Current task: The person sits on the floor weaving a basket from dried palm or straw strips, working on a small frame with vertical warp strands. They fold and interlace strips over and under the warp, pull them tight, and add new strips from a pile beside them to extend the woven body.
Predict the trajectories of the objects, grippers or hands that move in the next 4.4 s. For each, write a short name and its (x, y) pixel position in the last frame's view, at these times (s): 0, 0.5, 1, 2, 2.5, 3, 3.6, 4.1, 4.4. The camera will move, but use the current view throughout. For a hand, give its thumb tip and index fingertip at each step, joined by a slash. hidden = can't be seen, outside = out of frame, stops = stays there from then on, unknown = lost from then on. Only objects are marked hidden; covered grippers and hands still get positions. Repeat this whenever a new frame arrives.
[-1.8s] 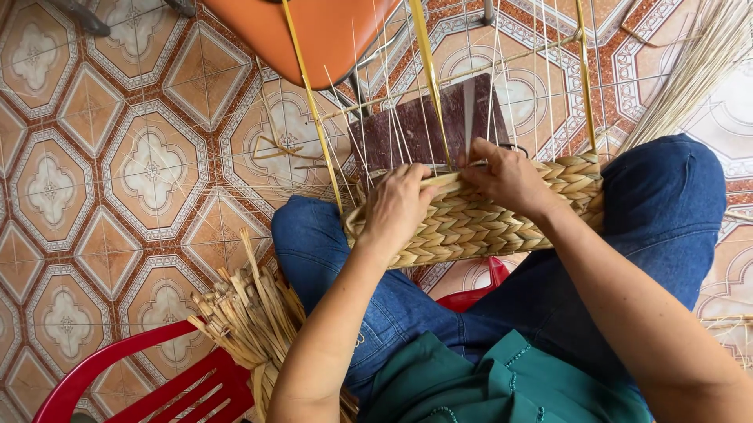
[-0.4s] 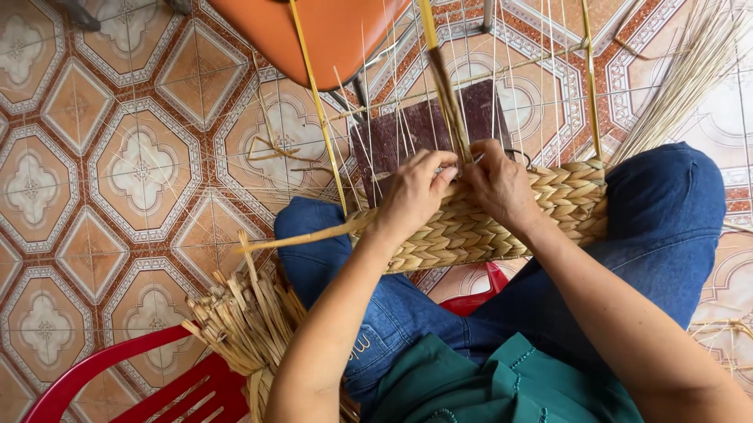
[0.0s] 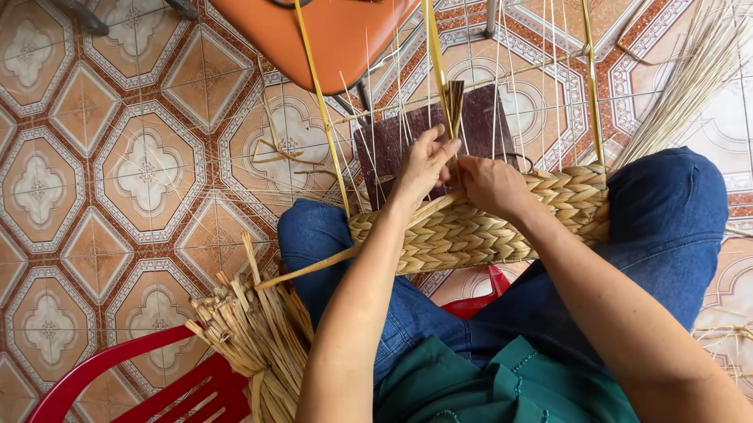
pale dried straw strip: (353, 251) (400, 251) (311, 157) (414, 208) (411, 196) (428, 142) (405, 208) (384, 211) (363, 146)
tan dried straw strip: (453, 118) (390, 205) (390, 205) (315, 199) (305, 206) (320, 202) (292, 229) hidden hidden
left hand: (453, 143)/(444, 132) (377, 204)/(384, 202) (392, 195)/(382, 184) (398, 206)/(388, 205) (402, 197)/(398, 188) (434, 180)/(432, 178) (391, 215)/(374, 218) (363, 222)/(367, 216) (399, 199)/(394, 199)
right hand: (462, 168)/(465, 175) (472, 164)/(464, 161) (444, 186)/(448, 180) (450, 181)/(455, 177) (430, 200)/(430, 185) (449, 178)/(450, 175) (434, 187)/(440, 179) (419, 213)/(417, 187) (421, 190)/(426, 183)

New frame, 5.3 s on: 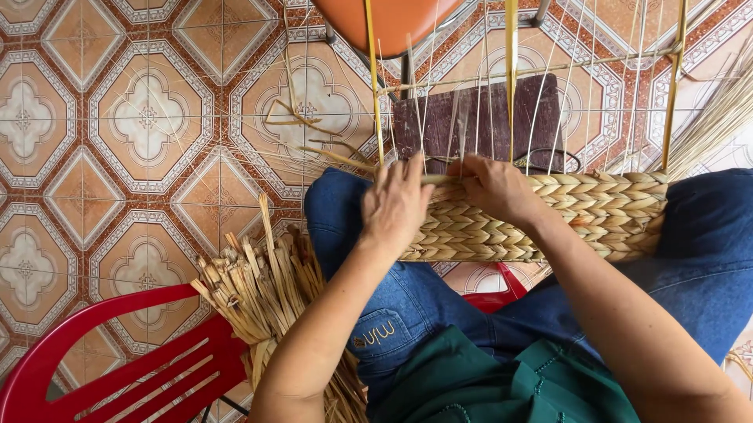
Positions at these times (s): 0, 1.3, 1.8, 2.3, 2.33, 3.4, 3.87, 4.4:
pale dried straw strip: (438, 179) (451, 150) (432, 199) (428, 245) (430, 249) (405, 253) (404, 250) (396, 260)
left hand: (436, 182)/(424, 161) (455, 175)/(450, 175) (423, 194)/(399, 182) (407, 323)/(391, 314) (401, 321)/(390, 316) (184, 150)/(181, 153) (437, 177)/(438, 169) (442, 182)/(437, 177)
right hand: (465, 172)/(456, 170) (462, 169)/(460, 167) (449, 170)/(457, 167) (449, 171)/(454, 162) (450, 170)/(454, 161) (457, 166)/(459, 161) (464, 181)/(465, 174) (455, 185)/(461, 181)

